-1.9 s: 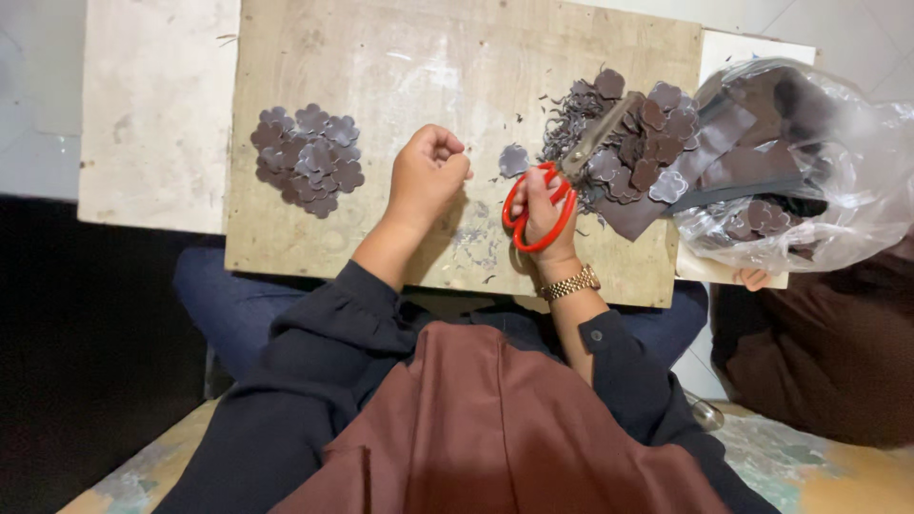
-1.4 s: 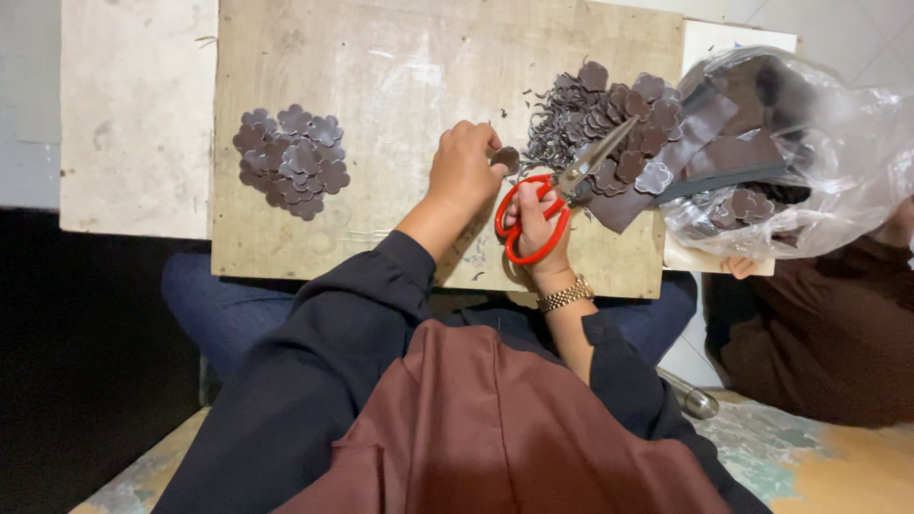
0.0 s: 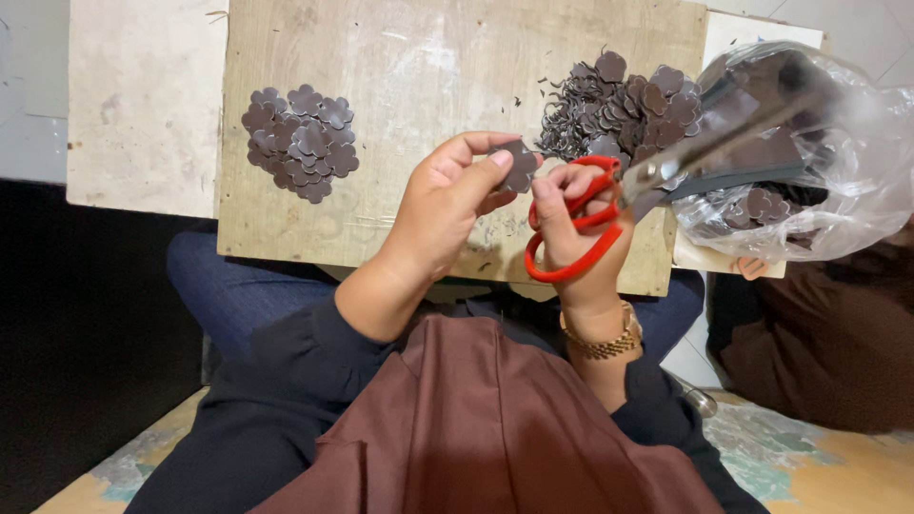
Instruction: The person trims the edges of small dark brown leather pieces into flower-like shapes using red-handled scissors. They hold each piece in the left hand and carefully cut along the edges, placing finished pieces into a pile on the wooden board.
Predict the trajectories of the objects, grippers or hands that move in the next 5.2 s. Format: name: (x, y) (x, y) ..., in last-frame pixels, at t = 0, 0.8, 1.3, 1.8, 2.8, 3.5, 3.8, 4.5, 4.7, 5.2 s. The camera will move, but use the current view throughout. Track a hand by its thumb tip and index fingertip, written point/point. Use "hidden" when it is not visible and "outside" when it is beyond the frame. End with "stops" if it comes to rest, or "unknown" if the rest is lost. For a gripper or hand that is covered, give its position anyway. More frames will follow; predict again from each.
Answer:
red-handled scissors: (638, 177) (642, 149) (550, 189) (515, 207) (515, 204) (513, 207) stops
small dark brown leather piece: (516, 166) (512, 164) (489, 143) (488, 147) (494, 147) (484, 144) stops
left hand: (502, 157)/(516, 145) (499, 165)/(505, 160) (490, 153)/(482, 142) (492, 152)/(472, 153) (498, 158)/(475, 161) (488, 152)/(468, 153) (488, 149)/(468, 150) (492, 154)/(474, 152) (489, 152)/(473, 147) (486, 157)/(475, 143)
right hand: (540, 188)/(565, 200) (539, 172)/(569, 176) (495, 227)/(521, 212) (500, 247)/(481, 228) (516, 228)/(492, 244) (512, 235)/(494, 251) (510, 239)/(498, 256) (518, 239)/(496, 255) stops

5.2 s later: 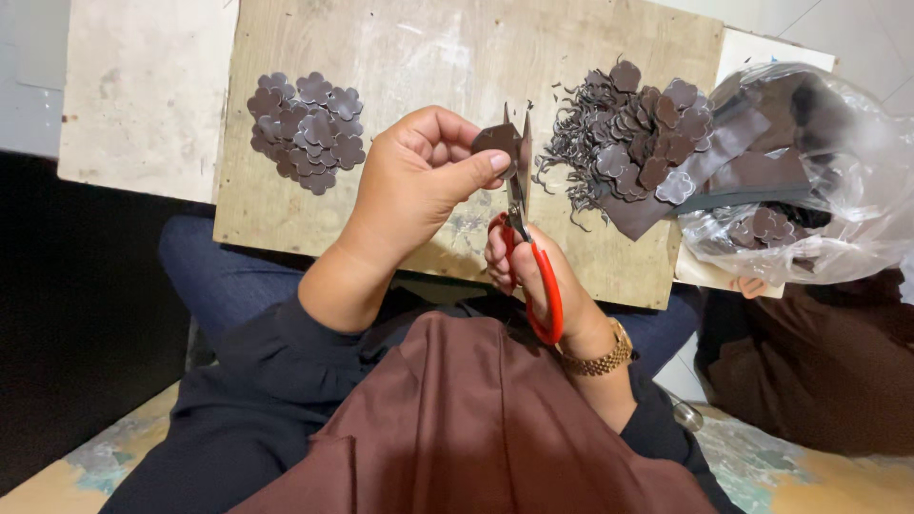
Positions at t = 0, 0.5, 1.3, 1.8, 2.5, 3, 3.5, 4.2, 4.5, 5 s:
small dark brown leather piece: (496, 147) (491, 152) (486, 163) (483, 165) (504, 170) (514, 178) (520, 180) (521, 177) (512, 173) (499, 167)
left hand: (496, 158)/(486, 144) (494, 158)/(481, 145) (485, 169)/(464, 145) (483, 170)/(463, 144) (505, 177)/(493, 166) (512, 182)/(510, 182) (520, 181)/(510, 184) (517, 181)/(508, 185) (511, 173)/(508, 172) (502, 165)/(505, 167)
right hand: (522, 247)/(498, 258) (521, 247)/(498, 258) (521, 250)/(484, 252) (517, 252)/(488, 256) (528, 262)/(485, 255) (543, 265)/(489, 238) (529, 244)/(493, 245) (530, 241)/(502, 255) stops

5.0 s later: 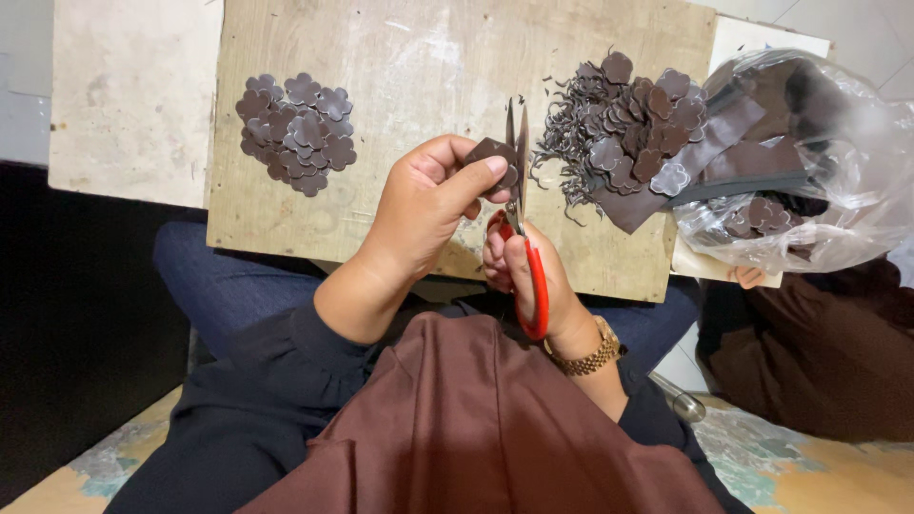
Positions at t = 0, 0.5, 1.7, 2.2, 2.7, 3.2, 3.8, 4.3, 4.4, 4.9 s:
red-handled scissors: (514, 214) (515, 214) (505, 223) (504, 224) (502, 230) (501, 228) (501, 228) (509, 229) stops
small dark brown leather piece: (491, 164) (479, 159) (482, 163) (476, 164) (477, 169) (474, 170) (484, 176) (488, 179) (491, 177) (496, 177)
left hand: (494, 162)/(498, 163) (487, 164)/(478, 170) (487, 170)/(481, 184) (483, 171)/(476, 184) (477, 177)/(473, 188) (475, 176)/(470, 189) (486, 183)/(483, 187) (493, 193)/(496, 194) (494, 187)/(497, 183) (500, 186)/(498, 182)
right hand: (517, 237)/(498, 256) (516, 237)/(495, 256) (510, 252)/(482, 256) (509, 251)/(488, 260) (509, 254)/(483, 264) (512, 252)/(490, 269) (511, 257)/(476, 254) (522, 255)/(476, 247) (524, 256)/(480, 239) (526, 252)/(482, 247)

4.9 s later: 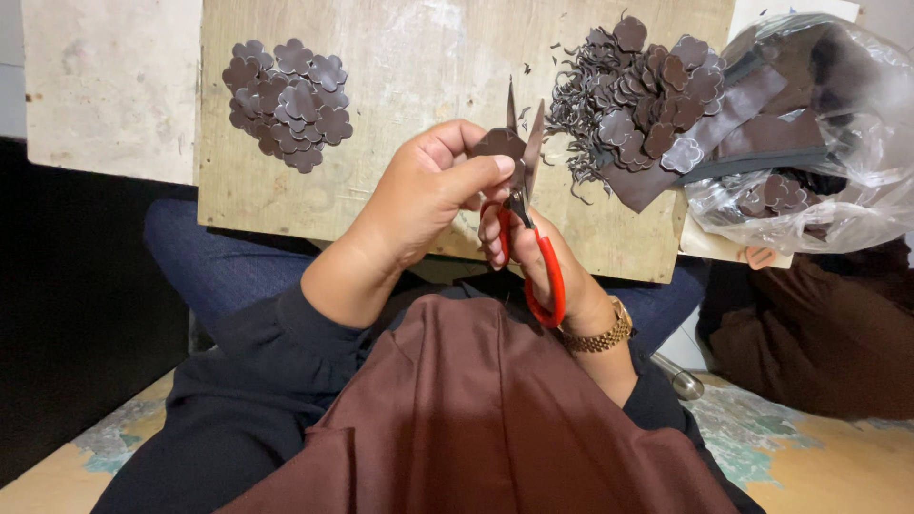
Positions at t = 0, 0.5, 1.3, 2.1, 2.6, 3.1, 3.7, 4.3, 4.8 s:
small dark brown leather piece: (498, 153) (507, 156) (509, 160) (492, 158) (483, 169) (482, 169) (475, 168) (474, 151) (475, 146)
left hand: (503, 162)/(501, 158) (497, 152)/(496, 151) (502, 161)/(496, 156) (487, 149)/(492, 149) (482, 158)/(487, 163) (480, 160)/(485, 165) (476, 164)/(478, 170) (487, 164)/(489, 154) (485, 156)/(493, 140)
right hand: (530, 232)/(483, 226) (533, 239)/(476, 210) (528, 220)/(500, 234) (519, 226)/(498, 245) (518, 235)/(489, 246) (516, 238)/(488, 237) (511, 236)/(488, 238) (518, 233)/(492, 231) (521, 237)/(493, 239)

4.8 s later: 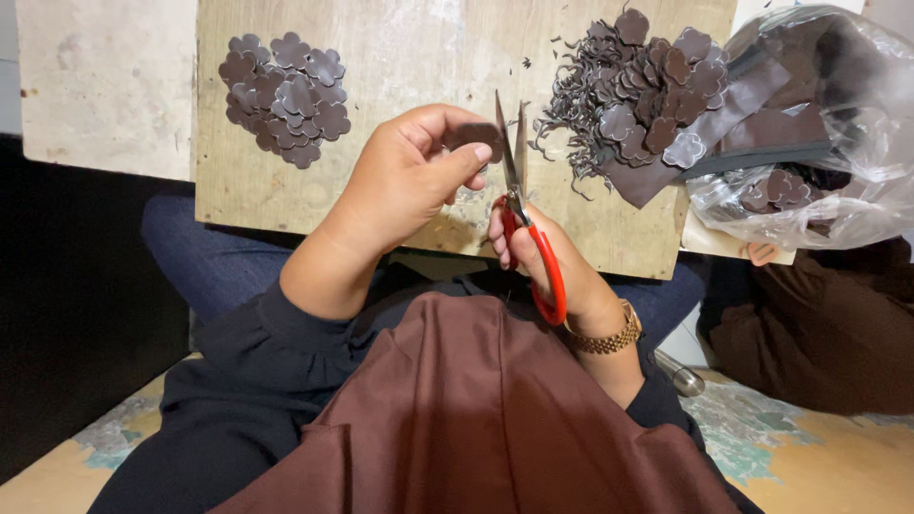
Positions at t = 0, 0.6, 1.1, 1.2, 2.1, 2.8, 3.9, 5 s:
left hand: (485, 151)/(492, 136) (486, 165)/(478, 115) (490, 161)/(479, 112) (492, 163)/(477, 114) (491, 164)/(476, 117) (489, 166)/(473, 113) (487, 169)/(467, 115) (480, 167)/(454, 109)
right hand: (521, 233)/(493, 235) (520, 240)/(486, 237) (518, 236)/(487, 240) (520, 239)/(485, 244) (519, 239)/(482, 240) (521, 234)/(485, 239) (528, 251)/(482, 246) (518, 243)/(491, 253)

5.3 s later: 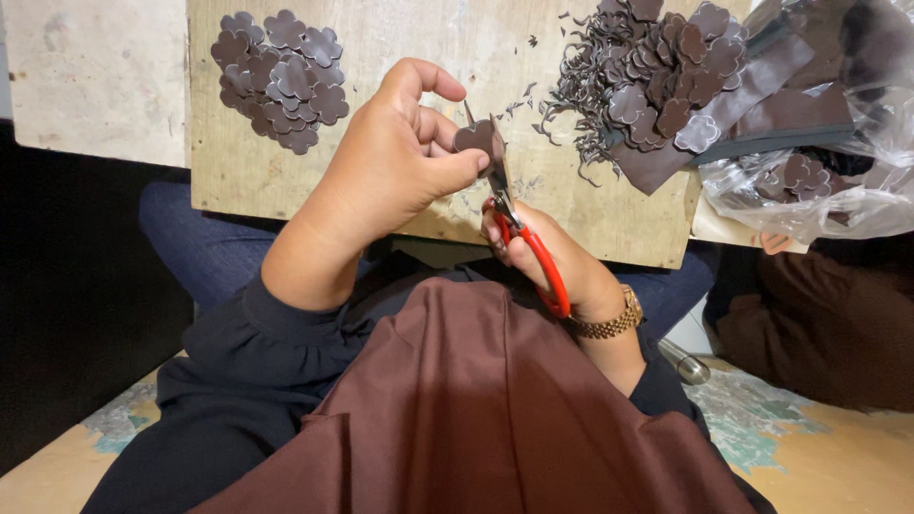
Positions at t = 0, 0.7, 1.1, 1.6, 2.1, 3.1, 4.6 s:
red-handled scissors: (504, 204) (502, 201) (502, 198) (501, 199) (516, 199) (522, 199) (518, 188)
small dark brown leather piece: (477, 144) (476, 139) (478, 141) (482, 143) (496, 146) (505, 156) (490, 146)
left hand: (479, 161)/(458, 95) (481, 150)/(457, 89) (480, 154)/(454, 92) (483, 154)/(460, 103) (495, 150)/(492, 146) (503, 157)/(502, 156) (493, 138)/(496, 136)
right hand: (516, 245)/(490, 238) (519, 235)/(484, 231) (515, 236)/(486, 234) (520, 242)/(478, 225) (533, 250)/(482, 221) (537, 235)/(488, 223) (523, 214)/(498, 226)

